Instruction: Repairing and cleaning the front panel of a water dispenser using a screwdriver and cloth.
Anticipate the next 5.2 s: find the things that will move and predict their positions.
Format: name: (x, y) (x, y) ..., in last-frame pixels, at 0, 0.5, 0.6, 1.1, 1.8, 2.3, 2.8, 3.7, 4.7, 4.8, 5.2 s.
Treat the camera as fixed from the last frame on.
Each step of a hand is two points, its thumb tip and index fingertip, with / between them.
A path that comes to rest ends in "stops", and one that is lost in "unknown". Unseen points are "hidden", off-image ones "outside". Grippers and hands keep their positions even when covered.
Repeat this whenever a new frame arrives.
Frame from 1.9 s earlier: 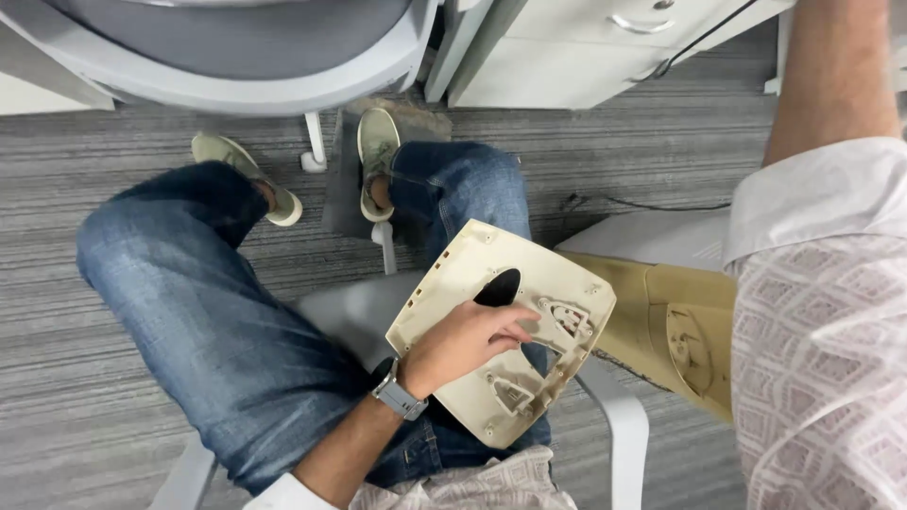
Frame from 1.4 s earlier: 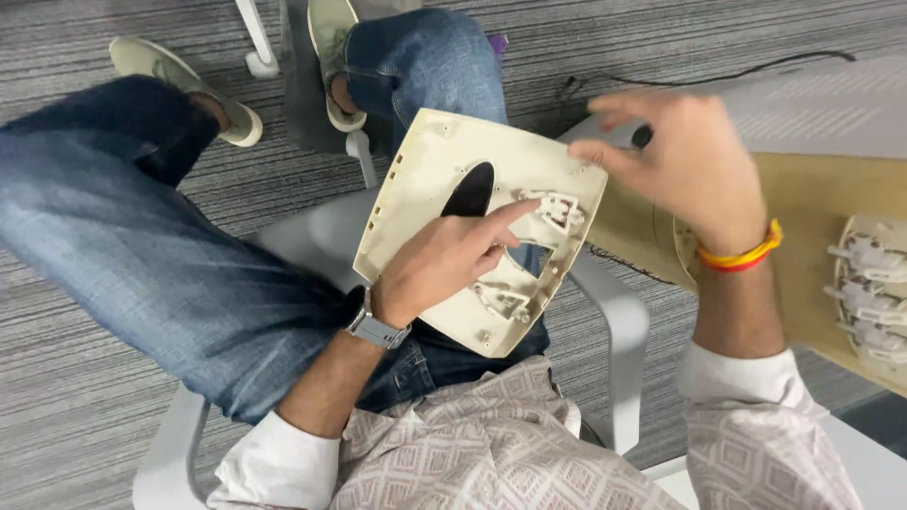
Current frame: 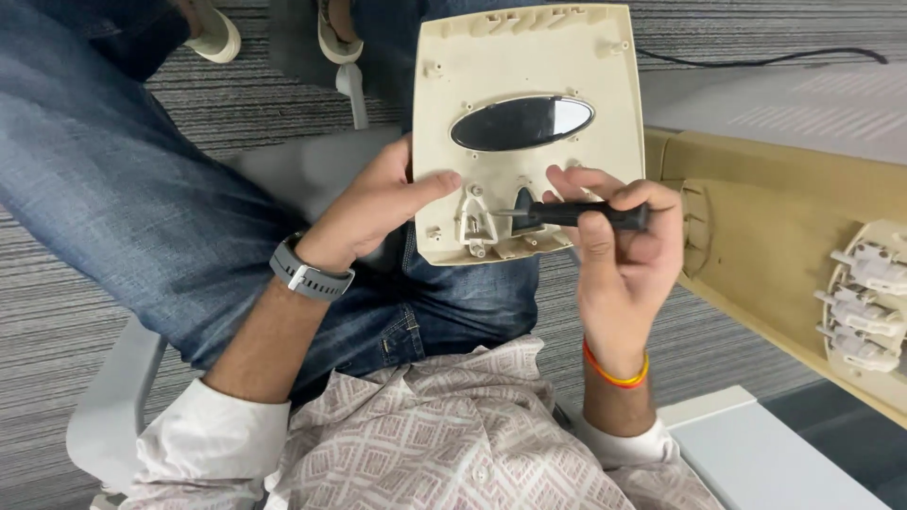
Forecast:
cream plastic front panel: (527, 135) (522, 134) (521, 133) (517, 134) (514, 138) (512, 136) (509, 133) (512, 128) (508, 127) (510, 127) (518, 129)
black-handled screwdriver: (574, 214) (542, 199) (539, 202) (532, 205) (503, 215) (490, 219) (476, 214) (473, 216) (490, 209) (512, 204) (486, 204)
left hand: (455, 177)/(464, 142) (463, 189)/(464, 145) (464, 191)/(466, 146) (457, 191)/(458, 146) (459, 189)/(454, 142) (457, 188)/(452, 143) (458, 187)/(452, 140) (460, 183)/(449, 136) (458, 183)/(449, 133) (458, 183)/(448, 132) (457, 189)/(453, 137)
right hand: (591, 209)/(617, 194) (550, 197)/(580, 192) (543, 205)/(573, 201) (560, 193)/(573, 192) (519, 197)/(548, 211) (502, 242)/(513, 216) (499, 235)/(496, 215) (501, 250)/(500, 231) (537, 229)/(505, 197) (549, 225)/(530, 186) (462, 222)/(489, 192)

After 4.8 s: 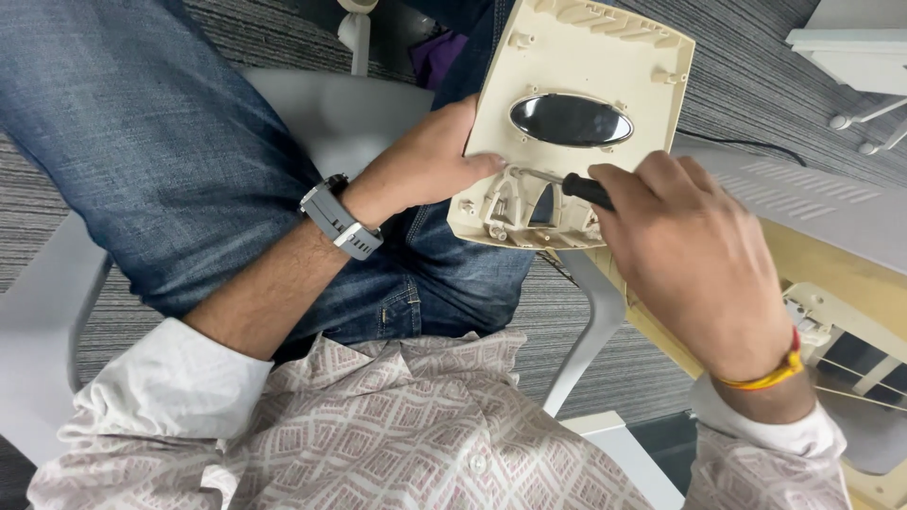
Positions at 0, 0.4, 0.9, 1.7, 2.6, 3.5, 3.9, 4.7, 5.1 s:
cream plastic front panel: (571, 123) (577, 128) (574, 133) (585, 140) (571, 137) (574, 138) (570, 137) (596, 131) (592, 131)
black-handled screwdriver: (578, 187) (540, 184) (718, 245) (728, 281) (570, 280) (534, 277) (532, 269) (541, 268) (570, 284)
cream triangular tap button: (506, 204) (502, 212) (504, 201) (514, 204) (504, 208) (503, 209) (501, 209) (523, 201) (532, 204)
left hand: (504, 161)/(507, 110) (501, 167)/(510, 117) (506, 166)/(514, 120) (510, 163)/(518, 117) (493, 173)/(511, 112) (493, 169)/(506, 112) (501, 168)/(512, 112) (517, 170)/(513, 130) (519, 174)/(513, 131)
right hand: (607, 216)/(604, 174) (509, 195)/(546, 173) (678, 225)/(696, 242) (725, 290)/(694, 290) (574, 290)/(600, 278) (538, 304)/(547, 275) (547, 316)/(540, 276) (567, 310)/(557, 266) (577, 277)/(554, 277)

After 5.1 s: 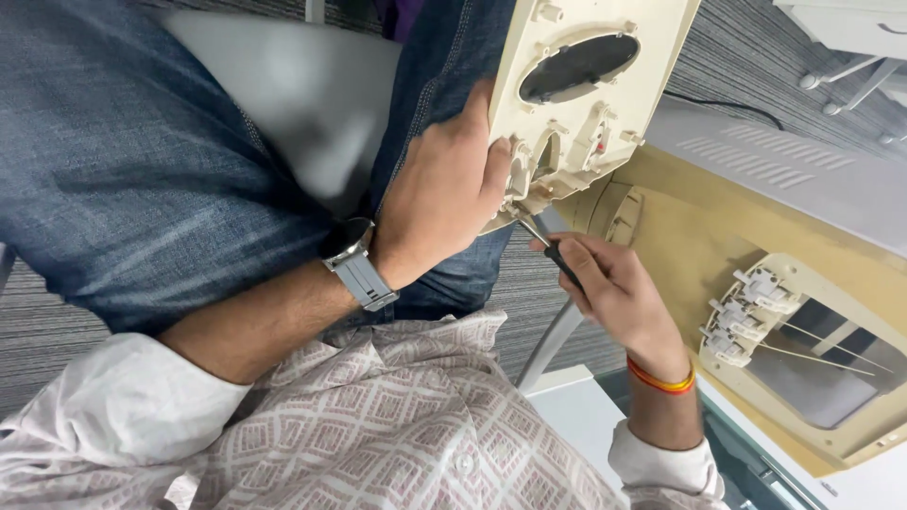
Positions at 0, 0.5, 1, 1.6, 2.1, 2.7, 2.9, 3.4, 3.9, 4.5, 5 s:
cream plastic front panel: (582, 88) (599, 86) (584, 78) (610, 78) (571, 85) (568, 88) (567, 87) (574, 83) (568, 84) (565, 92) (564, 97)
black-handled screwdriver: (556, 255) (526, 220) (547, 273) (518, 223) (557, 241) (549, 230) (559, 235) (546, 227) (552, 228) (575, 233) (537, 214)
left hand: (505, 137)/(497, 90) (510, 138)/(504, 97) (506, 137)/(497, 97) (506, 151)/(500, 103) (496, 137)/(483, 102) stops
right hand: (564, 247)/(539, 249) (515, 254)/(528, 225) (551, 244)/(528, 268) (510, 238)/(537, 237) (564, 250)/(550, 227) (556, 254)/(564, 196) (556, 246)/(569, 250) (552, 241)/(562, 218) (554, 238)/(559, 223) (532, 230)/(561, 226) (527, 218)/(546, 218)

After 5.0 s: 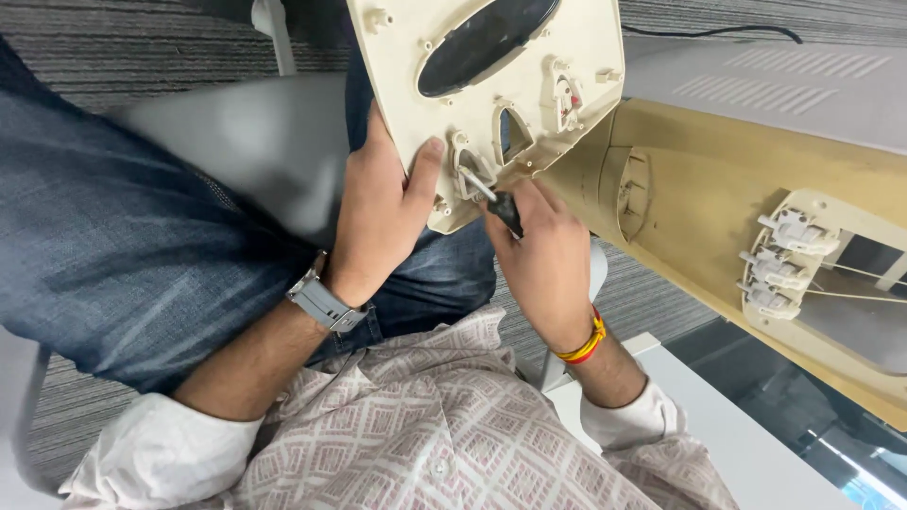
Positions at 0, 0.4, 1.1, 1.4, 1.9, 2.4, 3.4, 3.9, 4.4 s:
cream plastic front panel: (490, 78) (489, 78) (489, 73) (430, 31) (315, 6) outside outside outside (414, 9)
black-handled screwdriver: (497, 203) (522, 193) (545, 220) (452, 278) (257, 190) (279, 184) (636, 166) hidden hidden
cream triangular tap button: (471, 169) (468, 168) (458, 158) (368, 60) (292, 6) outside (355, 52) (382, 109) (377, 114)
left hand: (436, 141)/(411, 98) (434, 141)/(406, 93) (416, 124)/(386, 65) (294, 20)/outside outside outside outside (338, 69)/(335, 4) (336, 73)/(334, 23)
right hand: (488, 209)/(507, 206) (487, 201)/(505, 192) (495, 224)/(524, 228) (431, 286)/(449, 275) (280, 195)/(275, 181) (293, 195)/(287, 180) (625, 173)/(638, 181) (684, 408)/(678, 403) unknown

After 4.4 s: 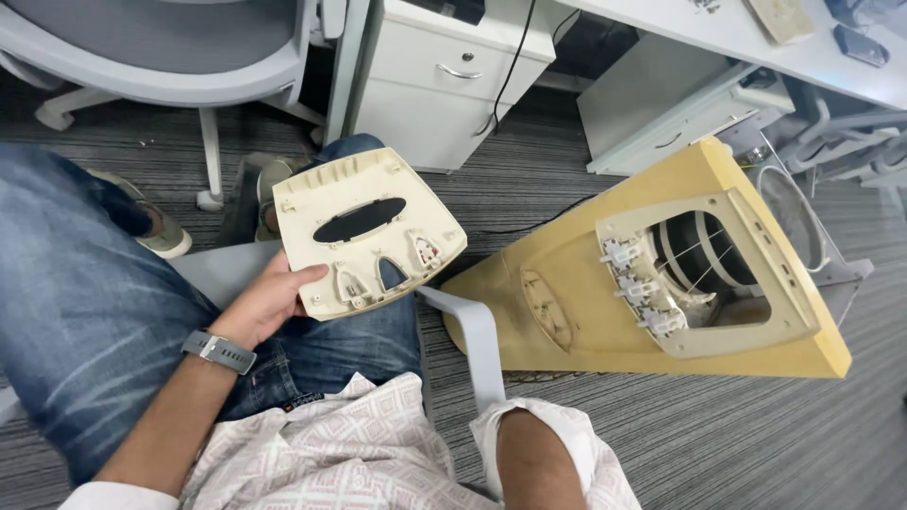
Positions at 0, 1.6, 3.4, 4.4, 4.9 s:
cream plastic front panel: (366, 229) (361, 207) (366, 185) (336, 162) (350, 157)
black-handled screwdriver: hidden (471, 226) hidden (383, 139) (400, 143)
cream triangular tap button: (351, 286) (436, 214) hidden hidden hidden
left hand: (325, 265)/(325, 245) (328, 254)/(319, 230) (323, 221)/(312, 205) (297, 207)/(289, 201) (299, 204)/(292, 193)

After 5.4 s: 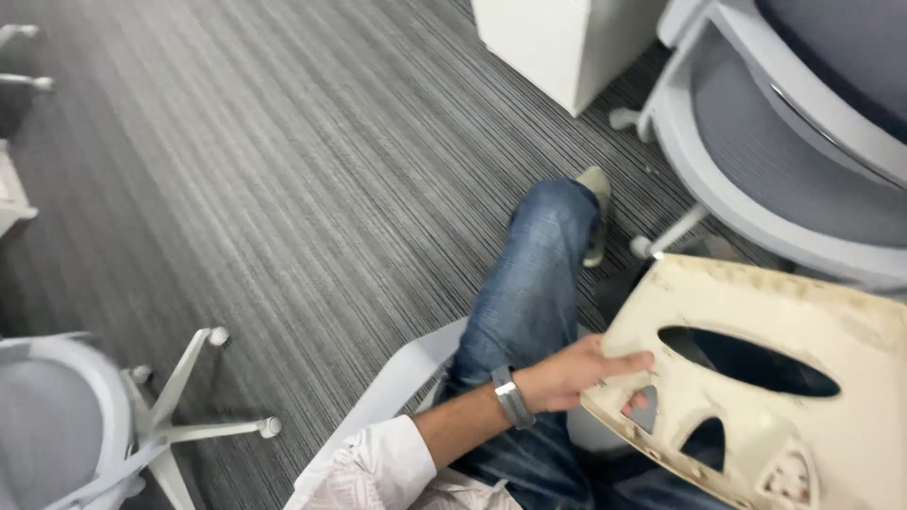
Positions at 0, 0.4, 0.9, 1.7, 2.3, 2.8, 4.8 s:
cream plastic front panel: (748, 380) (603, 260) (609, 278) (756, 370) (771, 414) (762, 407) (708, 294)
black-handled screwdriver: (853, 462) (873, 492) (893, 509) outside outside outside outside
left hand: (644, 358)/(655, 364) (602, 335)/(636, 346) (590, 339)/(619, 354) (675, 351)/(675, 364) (692, 386)/(683, 402) (690, 383)/(683, 394) (659, 302)/(655, 306)
right hand: outside/(821, 429) outside outside (796, 503)/(830, 478) outside (755, 487)/outside outside

